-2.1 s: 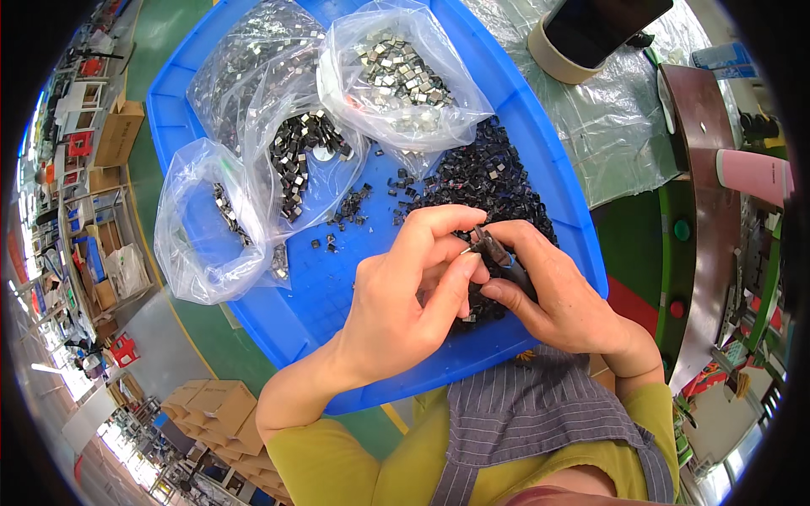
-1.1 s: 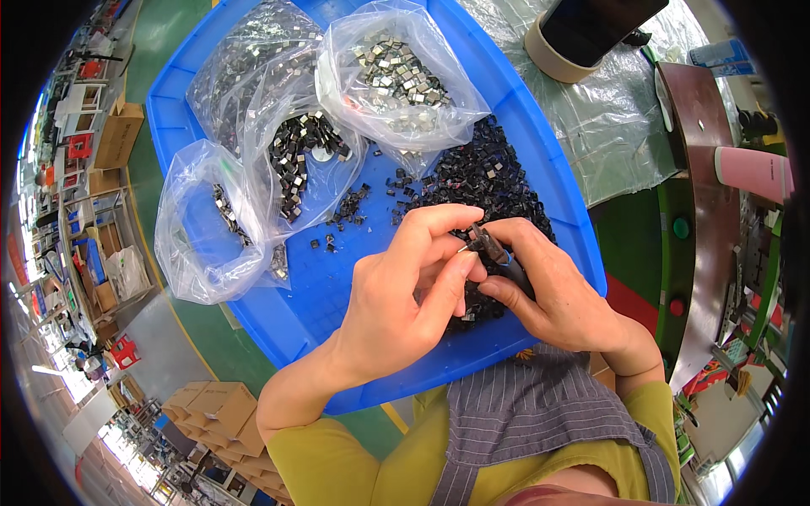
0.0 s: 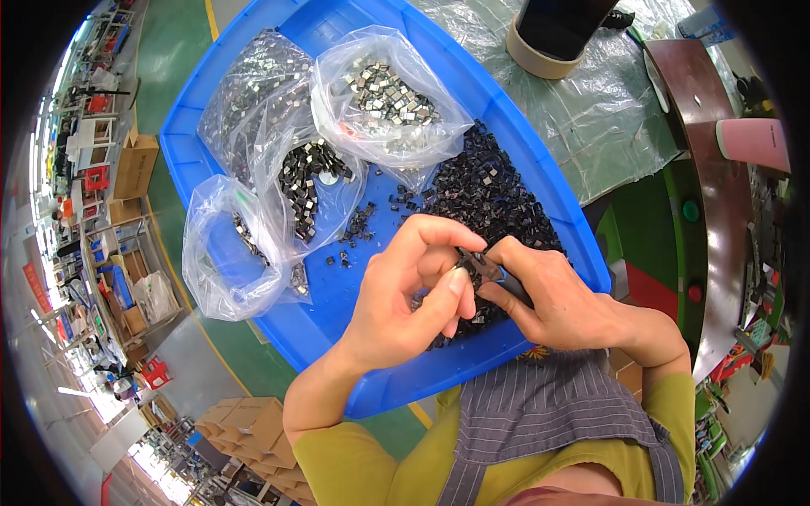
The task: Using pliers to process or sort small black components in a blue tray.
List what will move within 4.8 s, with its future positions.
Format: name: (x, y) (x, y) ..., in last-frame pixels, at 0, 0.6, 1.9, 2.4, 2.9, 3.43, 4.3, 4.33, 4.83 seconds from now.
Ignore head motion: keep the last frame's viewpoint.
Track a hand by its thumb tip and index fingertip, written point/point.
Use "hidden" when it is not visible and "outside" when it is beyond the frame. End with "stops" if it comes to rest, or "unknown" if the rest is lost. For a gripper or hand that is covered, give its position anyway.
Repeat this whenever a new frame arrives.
black and blue cutting pliers: (497, 273) (488, 278) (493, 274) (495, 271) (499, 276) (519, 259) (517, 258) (519, 258) (505, 267)
small black and metal connector: (461, 264) (457, 268) (459, 261) (466, 266) (475, 271) (491, 250) (488, 244) (489, 244) (469, 257)
left hand: (459, 273)/(470, 238) (460, 274)/(449, 232) (453, 267)/(449, 253) (440, 262)/(448, 235) (449, 269)/(454, 216) outside/(245, 490) outside outside (271, 448)/(262, 387)
right hand: (485, 295)/(497, 269) (485, 305)/(494, 282) (489, 309)/(492, 285) (487, 304)/(486, 274) (490, 306)/(493, 284) (498, 292)/(494, 270) (494, 287)/(492, 265) (495, 287)/(493, 265) (489, 297)/(488, 270)

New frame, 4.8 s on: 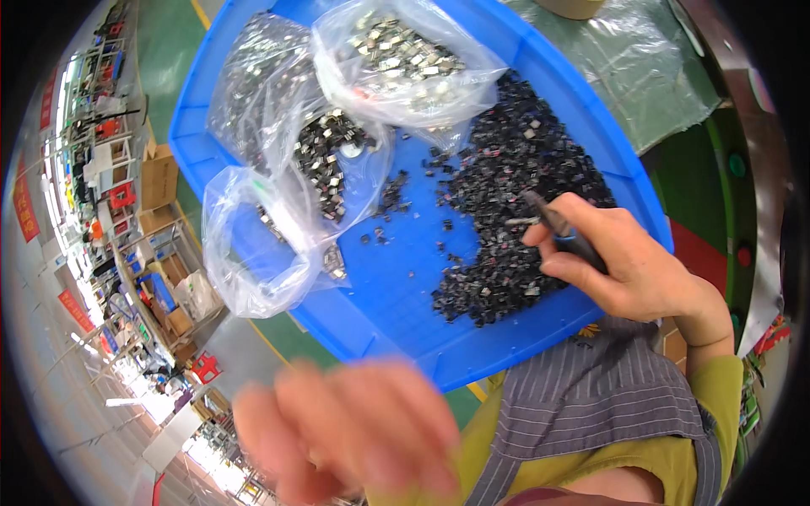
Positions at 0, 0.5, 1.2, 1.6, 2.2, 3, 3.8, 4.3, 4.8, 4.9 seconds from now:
black and blue cutting pliers: (562, 231) (552, 254) (546, 226) (544, 236) (539, 239) (535, 238) (540, 251) stops
small black and metal connector: (521, 221) (523, 255) (491, 236) (486, 233) (490, 240) (487, 236) (489, 240) (493, 234) stops
left hand: (298, 470)/(275, 414) (501, 249)/(518, 192) (486, 252)/(486, 203) (481, 253)/(477, 203) (492, 253)/(484, 210) (483, 247)/(480, 207) (481, 251)/(486, 212) (484, 254)/(489, 203) (490, 247)/(485, 204) (495, 257)/(493, 202)
right hand: (546, 266)/(543, 235) (546, 282)/(538, 250) (551, 242)/(543, 195) (565, 241)/(538, 190) (558, 235)/(550, 215) (547, 249)/(538, 203) (540, 273)/(546, 239) (542, 280)/(539, 243) stops

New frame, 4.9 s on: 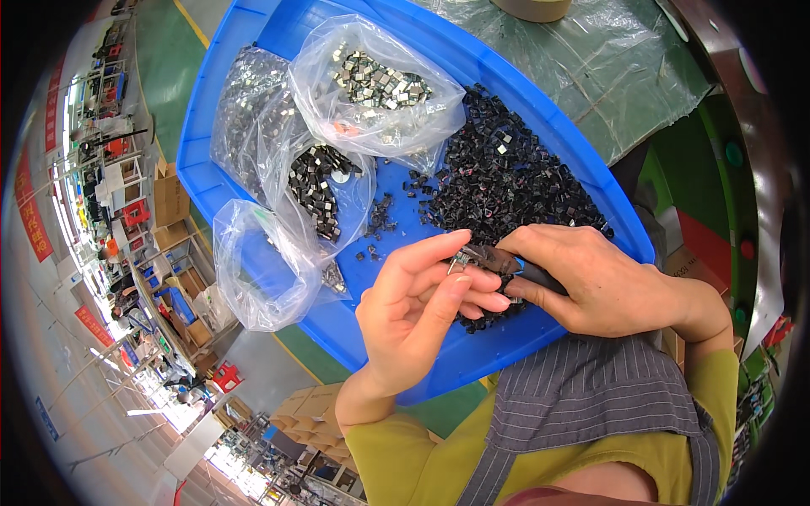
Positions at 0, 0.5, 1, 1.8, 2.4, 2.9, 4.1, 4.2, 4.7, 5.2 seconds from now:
black and blue cutting pliers: (515, 266) (509, 256) (512, 264) (516, 272) (516, 277) (520, 267) (537, 244) stops
small black and metal connector: (459, 259) (456, 261) (459, 261) (464, 268) (467, 267) (475, 261) (481, 254) (482, 254) (482, 249) (478, 247)
left hand: (459, 280)/(456, 228) (460, 270)/(453, 223) (458, 272)/(457, 233) (451, 277)/(445, 217) (461, 271)/(449, 204) (465, 266)/(465, 254) (475, 261)/(462, 255) (475, 260)/(466, 253) (475, 259)/(470, 253) (468, 261)/(469, 254)
right hand: (515, 294)/(508, 260) (519, 274)/(515, 239) (523, 283)/(517, 254) (517, 301)/(515, 276) (517, 313)/(514, 286) (516, 301)/(523, 277) (526, 281)/(520, 252) stops

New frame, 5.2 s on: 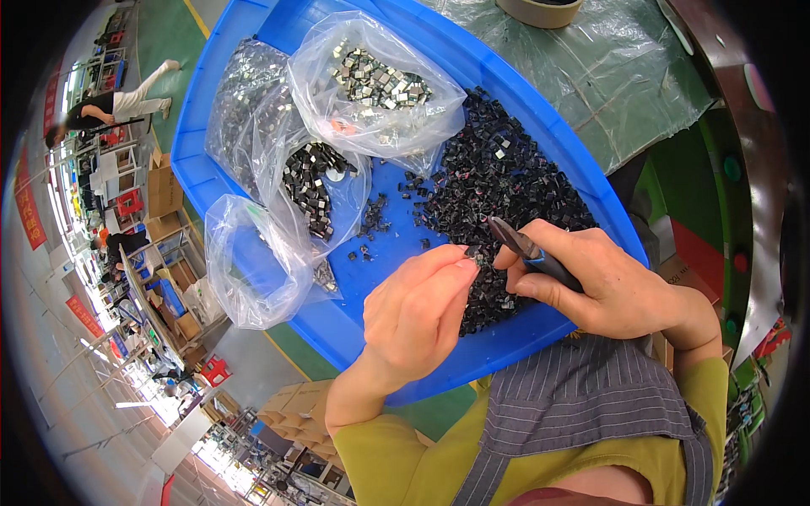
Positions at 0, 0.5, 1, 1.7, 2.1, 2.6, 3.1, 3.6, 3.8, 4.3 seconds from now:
black and blue cutting pliers: (533, 254) (523, 257) (521, 254) (458, 494) (464, 496) (586, 348) (588, 467) (518, 247) (522, 246) (530, 249)
small black and metal connector: hidden hidden hidden hidden hidden hidden hidden (466, 244) (480, 249) (487, 248)
left hand: (461, 266)/(463, 260) (470, 274)/(455, 269) (471, 270)/(455, 265) (185, 19)/(181, 2) (168, 19)/(161, 2) (329, 196)/(331, 186) (364, 202)/(360, 174) (459, 259)/(444, 232) (472, 260)/(462, 215) (479, 261)/(471, 213)
right hand: (521, 288)/(514, 259) (519, 285)/(514, 250) (519, 281)/(514, 247) outside/(454, 493) outside/(476, 502) (570, 400)/(552, 387) outside (516, 267)/(505, 234) (513, 269)/(495, 228) (514, 272)/(506, 236)

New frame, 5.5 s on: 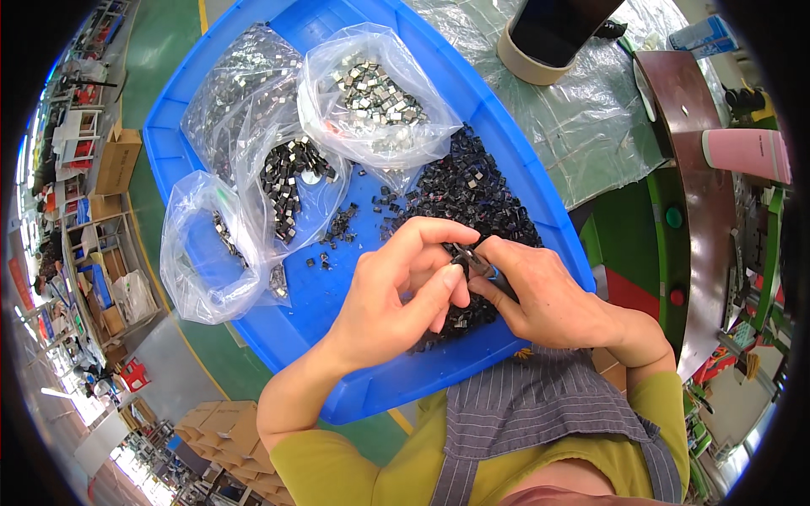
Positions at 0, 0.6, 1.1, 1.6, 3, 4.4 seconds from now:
black and blue cutting pliers: (491, 273) (484, 282) (479, 277) (477, 284) (475, 290) (468, 275)
small black and metal connector: (457, 258) (453, 268) (443, 266) (443, 265) (442, 280) (424, 274)
left hand: (450, 268)/(458, 229) (447, 277)/(451, 229) (428, 269)/(421, 251) (429, 266)/(419, 251) (433, 278)/(432, 273) (423, 243)/(431, 243)
right hand: (475, 290)/(481, 267) (472, 312)/(472, 291) (471, 304)/(479, 282) (469, 312)/(474, 289) (470, 320)/(471, 293) (483, 273)/(462, 242)

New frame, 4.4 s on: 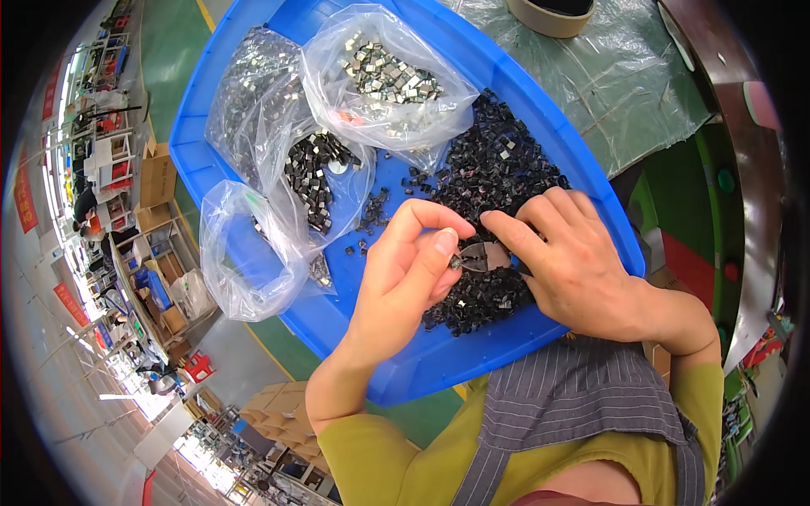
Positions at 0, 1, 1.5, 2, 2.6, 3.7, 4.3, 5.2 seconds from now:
left hand: (451, 228)/(461, 226) (448, 241)/(458, 231) (451, 241)/(461, 233) (445, 237)/(458, 231) (443, 233)/(455, 220) (445, 271)/(447, 227) (448, 264)/(455, 227) (445, 263)/(456, 231)
right hand: (524, 252)/(497, 220) (522, 249)/(501, 213) (523, 257)/(508, 227) (518, 258)/(507, 233) (521, 259)/(513, 242) (519, 274)/(501, 234) (523, 266)/(504, 226) (522, 275)/(514, 250)

